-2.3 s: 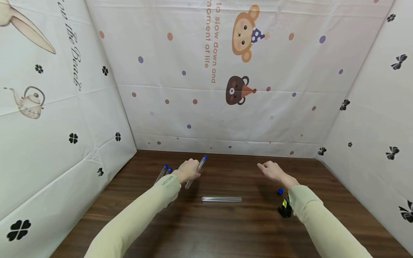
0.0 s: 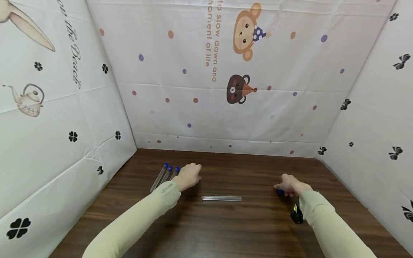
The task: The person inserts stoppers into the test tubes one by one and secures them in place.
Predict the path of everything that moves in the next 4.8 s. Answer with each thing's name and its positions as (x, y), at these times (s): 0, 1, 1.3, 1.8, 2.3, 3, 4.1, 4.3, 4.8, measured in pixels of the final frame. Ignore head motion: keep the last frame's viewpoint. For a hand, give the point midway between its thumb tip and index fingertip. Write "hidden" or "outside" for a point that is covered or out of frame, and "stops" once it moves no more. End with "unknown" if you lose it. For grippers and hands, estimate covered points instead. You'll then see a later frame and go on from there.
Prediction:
clear test tube: (221, 198) (223, 198) (222, 188) (219, 175) (215, 171) (218, 171) (221, 170) stops
small blue stopper: (280, 191) (281, 187) (275, 181) (266, 171) (261, 165) (253, 168) (243, 168) stops
left hand: (202, 177) (224, 199) (222, 190) (221, 175) (219, 173) (221, 173) (225, 172) stops
right hand: (281, 186) (282, 186) (276, 182) (267, 171) (263, 166) (256, 168) (247, 169) stops

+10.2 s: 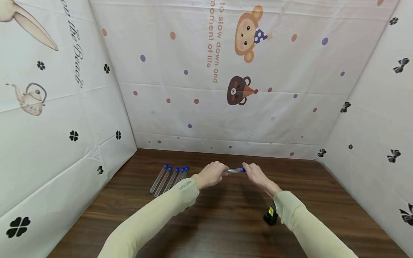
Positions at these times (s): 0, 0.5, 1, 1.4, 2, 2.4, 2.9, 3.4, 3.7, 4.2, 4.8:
clear test tube: (225, 172) (223, 171) (224, 172) (225, 172) (225, 172) (226, 172) (225, 172) (214, 173) (202, 174) (190, 178) (187, 182)
small blue stopper: (243, 169) (242, 169) (242, 168) (242, 168) (243, 167) (243, 169) (243, 168) (227, 164) (214, 159) (198, 163) hidden
left hand: (227, 177) (226, 176) (226, 176) (227, 176) (227, 176) (227, 177) (227, 176) (216, 176) (206, 174) (195, 178) (194, 180)
right hand: (249, 170) (245, 170) (246, 170) (247, 170) (247, 168) (248, 167) (246, 169) (250, 165) (257, 165) (261, 162) (261, 162)

